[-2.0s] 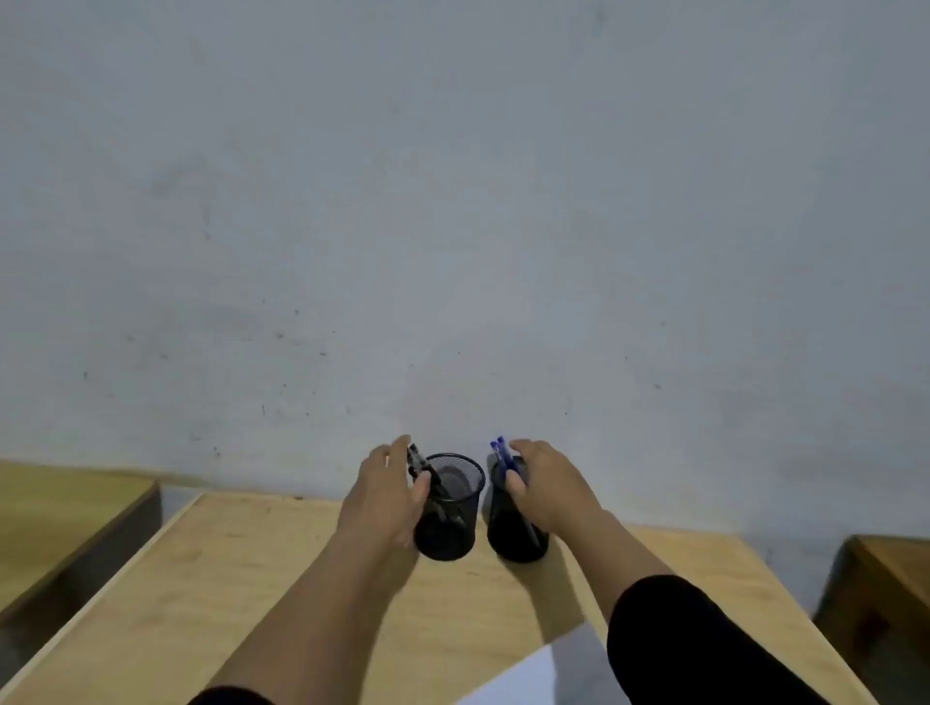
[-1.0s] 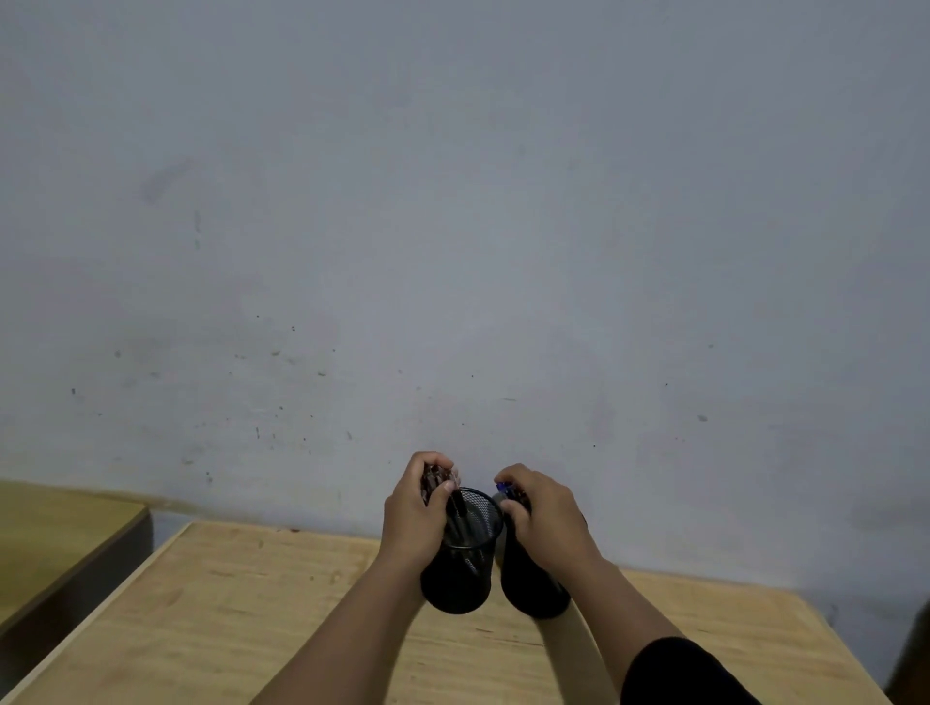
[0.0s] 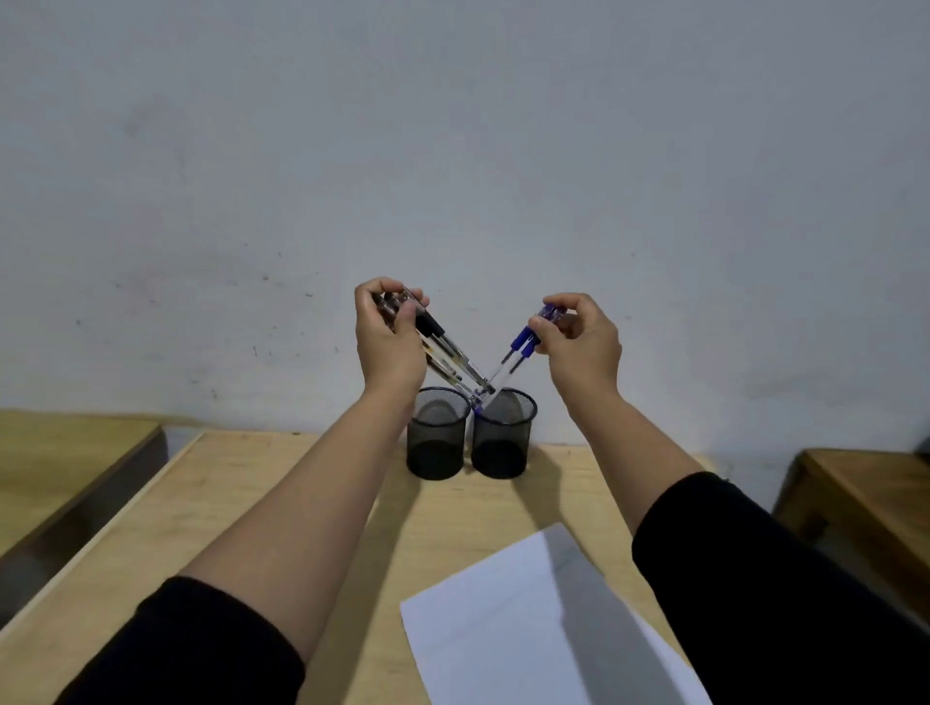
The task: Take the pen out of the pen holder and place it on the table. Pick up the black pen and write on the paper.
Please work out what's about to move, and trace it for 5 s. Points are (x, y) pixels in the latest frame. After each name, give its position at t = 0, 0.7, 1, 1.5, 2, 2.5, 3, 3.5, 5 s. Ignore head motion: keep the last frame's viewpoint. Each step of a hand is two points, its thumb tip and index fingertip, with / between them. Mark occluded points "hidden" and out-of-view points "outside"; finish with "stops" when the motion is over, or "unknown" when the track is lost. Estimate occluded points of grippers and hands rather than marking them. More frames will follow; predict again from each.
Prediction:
bunch of black pens: (439, 346) (443, 494) (450, 504) hidden hidden hidden hidden hidden hidden
bunch of blue pens: (516, 353) (521, 479) (501, 487) (498, 504) stops
black pen: hidden hidden hidden (445, 525) (494, 476) (576, 479) (532, 513) (504, 569) (475, 607)
black pen cap: hidden hidden hidden hidden hidden (395, 520) (418, 534) stops
left hand: (405, 306)/(404, 288) (410, 461)/(397, 451) (411, 480)/(406, 475) (400, 521)/(403, 510) (431, 492)/(443, 488) (382, 521)/(392, 519) (419, 539)/(425, 515) (420, 641)/(430, 628) (416, 672)/(405, 658)
right hand: (536, 319)/(543, 302) (544, 475)/(549, 468) (534, 485)/(534, 477) (482, 530)/(483, 526) (469, 473)/(470, 477) (543, 471)/(550, 481) (503, 499)/(490, 500) (462, 573)/(451, 569) (435, 636)/(430, 653)

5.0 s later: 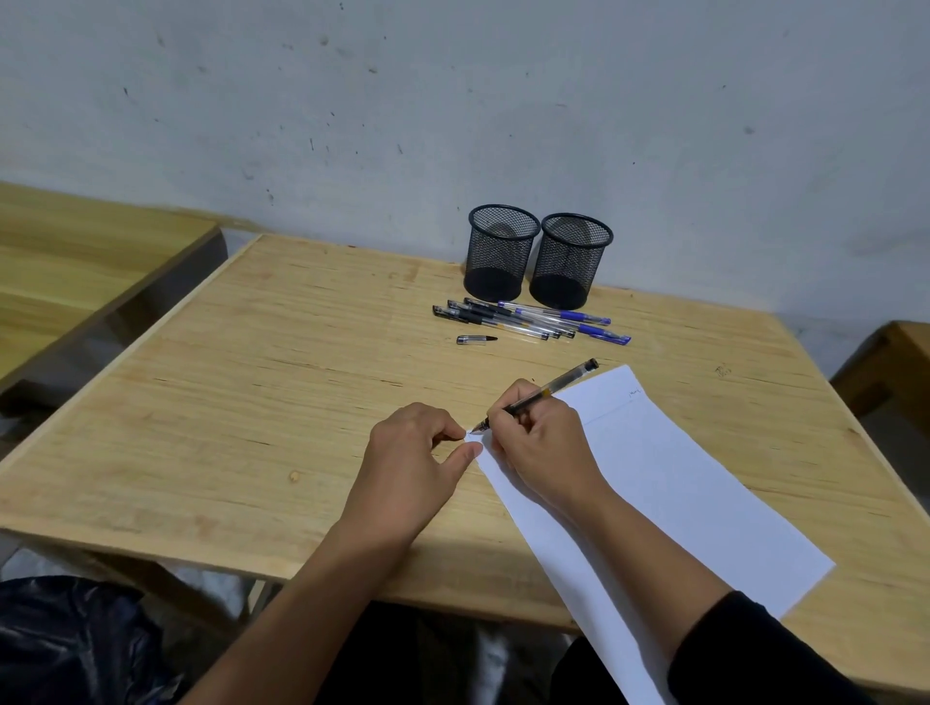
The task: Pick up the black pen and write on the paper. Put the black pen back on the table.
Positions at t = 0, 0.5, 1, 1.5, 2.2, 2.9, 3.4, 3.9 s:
black pen: (536, 395) (539, 395) (541, 394) (551, 392) (603, 344) (603, 314) (599, 310) (565, 313)
black pen cap: (475, 339) (475, 339) (475, 339) (475, 339) (477, 338) (502, 317) (519, 319) hidden
left hand: (476, 439)/(466, 430) (479, 440)/(466, 428) (478, 439)/(465, 428) (478, 439)/(465, 427) (471, 339)/(468, 320) (487, 318)/(503, 310) (503, 319)/(522, 314) (468, 313)/(492, 312)
right hand: (496, 414)/(490, 427) (498, 413)/(493, 424) (502, 409)/(496, 421) (510, 403)/(501, 417) (562, 337)/(562, 338) (568, 314)/(565, 321) (568, 306)/(568, 316) (559, 319)/(562, 314)

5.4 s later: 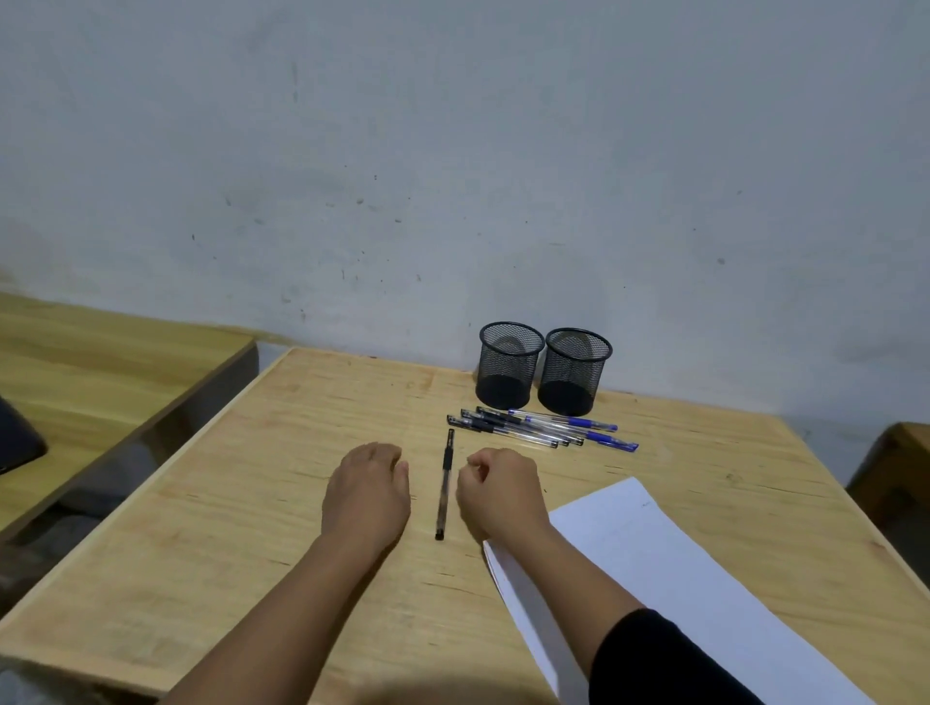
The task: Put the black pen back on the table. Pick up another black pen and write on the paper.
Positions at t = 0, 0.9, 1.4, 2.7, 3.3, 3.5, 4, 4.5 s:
black pen: (501, 433) (518, 444) (580, 426) (628, 477) (577, 520) (563, 513) stops
left hand: (401, 456)/(396, 443) (490, 429)/(497, 422) (535, 423)/(547, 421) (510, 472)/(517, 474) (495, 565)/(482, 548) stops
right hand: (469, 462)/(468, 453) (540, 439)/(540, 442) (570, 418)/(568, 421) (587, 459)/(570, 459) (531, 527)/(521, 531) (521, 527)/(513, 542) stops

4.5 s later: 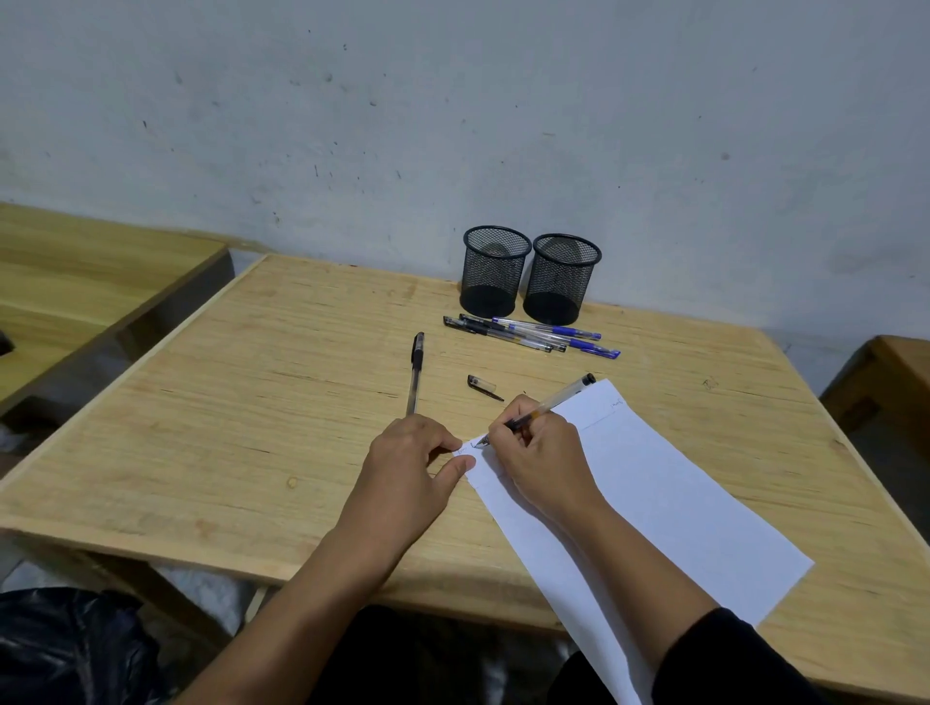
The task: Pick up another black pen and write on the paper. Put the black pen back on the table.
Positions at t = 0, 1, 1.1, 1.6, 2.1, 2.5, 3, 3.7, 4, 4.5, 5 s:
black pen: (536, 411) (547, 406) (561, 400) (609, 374) (587, 358) (585, 348) (496, 382) (434, 376) (428, 387) (431, 372) (431, 372)
black pen cap: (484, 388) (484, 388) (484, 388) (490, 391) (509, 367) hidden hidden hidden hidden hidden hidden
left hand: (470, 454)/(461, 440) (470, 454)/(461, 441) (470, 441)/(464, 431) (480, 383)/(485, 377) (498, 366)/(505, 361) (500, 361)/(511, 360) (458, 309)/(482, 292) (387, 363)/(384, 348) (388, 363)/(385, 347) (440, 331)/(438, 316) (478, 333)/(488, 312)
right hand: (495, 425)/(489, 437) (508, 418)/(501, 429) (517, 410)/(512, 418) (574, 365)/(557, 369) (556, 357)/(553, 364) (552, 347)/(557, 354) (490, 374)/(485, 367) (436, 359)/(437, 361) (432, 369)/(436, 370) (494, 368)/(499, 340) (532, 375)/(536, 357)

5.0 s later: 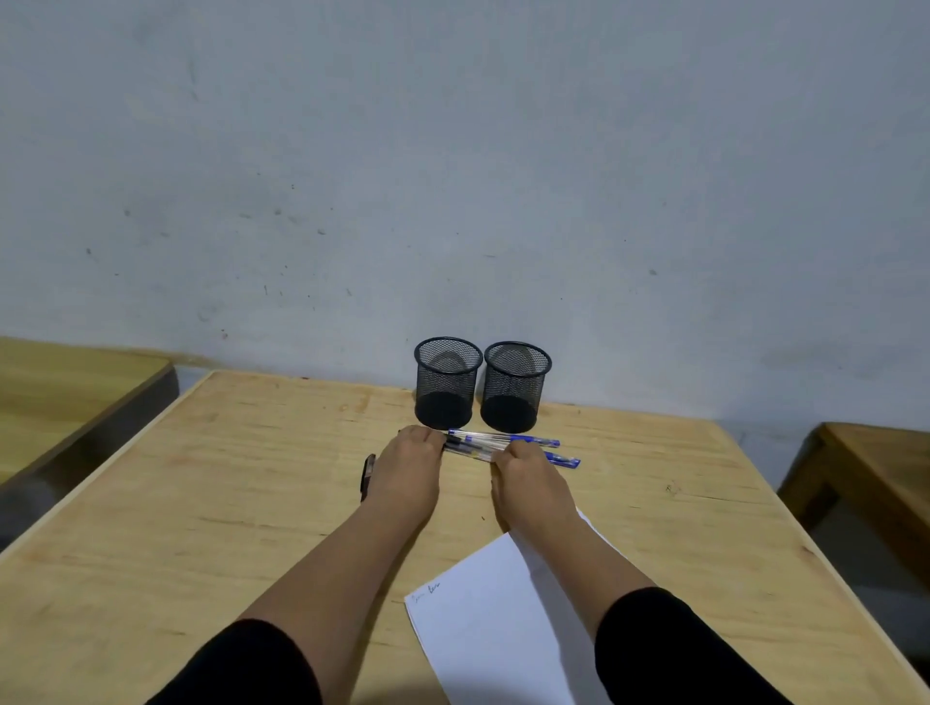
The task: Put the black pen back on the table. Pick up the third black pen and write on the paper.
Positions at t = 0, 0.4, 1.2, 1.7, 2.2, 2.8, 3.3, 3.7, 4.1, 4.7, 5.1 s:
black pen: (469, 452) (467, 464) (561, 455) (591, 486) (569, 525) (512, 541) (505, 544) (507, 544) (508, 544) (531, 533) (580, 513)
left hand: (432, 451)/(442, 427) (437, 447)/(444, 439) (496, 466)/(505, 468) (476, 507)/(479, 497) (445, 545)/(450, 533) (438, 602)/(434, 585) (438, 599)/(434, 583) (437, 596)/(433, 580) (437, 596)/(433, 583) (428, 585)/(436, 579) (456, 509)/(452, 486)
right hand: (492, 492)/(495, 471) (497, 462)/(496, 471) (552, 444)/(548, 459) (571, 474)/(556, 479) (517, 520)/(523, 518) (473, 562)/(468, 583) (469, 566)/(464, 583) (471, 566)/(466, 581) (473, 563)/(467, 579) (491, 548)/(483, 568) (545, 503)/(523, 506)

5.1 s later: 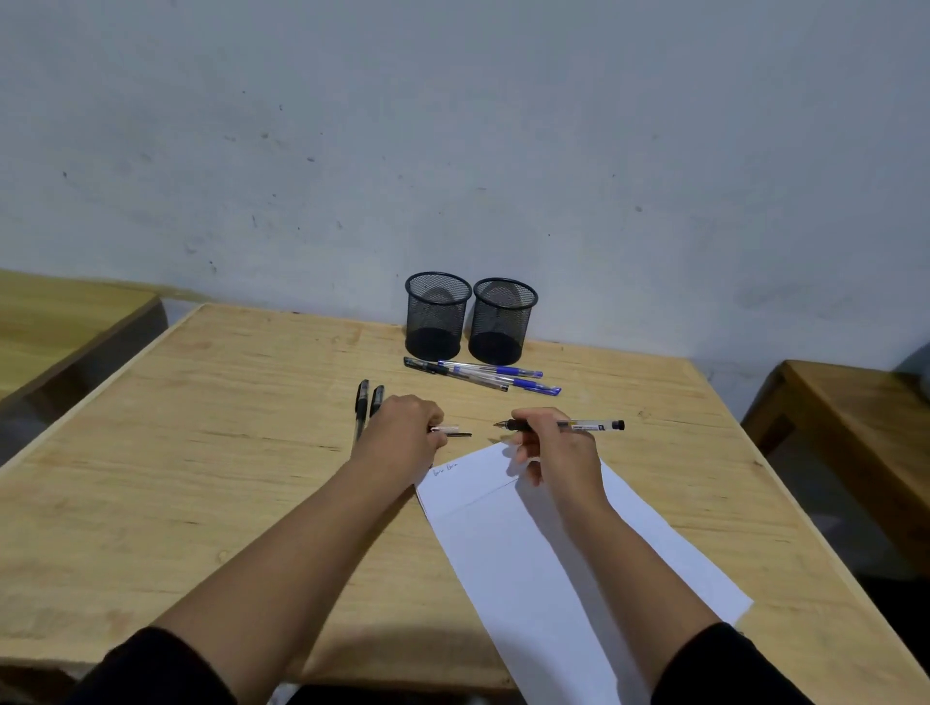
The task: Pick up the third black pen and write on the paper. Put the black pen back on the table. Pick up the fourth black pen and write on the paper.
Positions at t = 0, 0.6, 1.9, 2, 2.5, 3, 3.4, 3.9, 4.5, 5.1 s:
black pen: (559, 424) (540, 401) (422, 419) (412, 418) (386, 438) (384, 440) hidden hidden hidden hidden
black pen: (456, 375) (456, 375) (456, 375) (456, 375) (456, 375) (456, 375) (456, 375) (460, 372) (501, 360) (640, 371)
black pen cap: (450, 432) (470, 407) hidden hidden hidden hidden hidden hidden hidden hidden
left hand: (445, 426)/(442, 408) (458, 399)/(462, 398) (374, 360)/(389, 344) (344, 379)/(356, 369) (333, 421)/(332, 405) (333, 418)/(333, 408) (418, 372)/(411, 355) (424, 375)/(432, 353) (459, 360)/(472, 359) (456, 378)/(469, 367)
right hand: (528, 416)/(507, 419) (518, 397)/(512, 408) (409, 412)/(416, 408) (400, 407)/(409, 408) (379, 425)/(390, 429) (407, 409)/(409, 412) (464, 400)/(469, 367) (478, 388)/(475, 373) (501, 357)/(500, 359) (611, 362)/(615, 370)

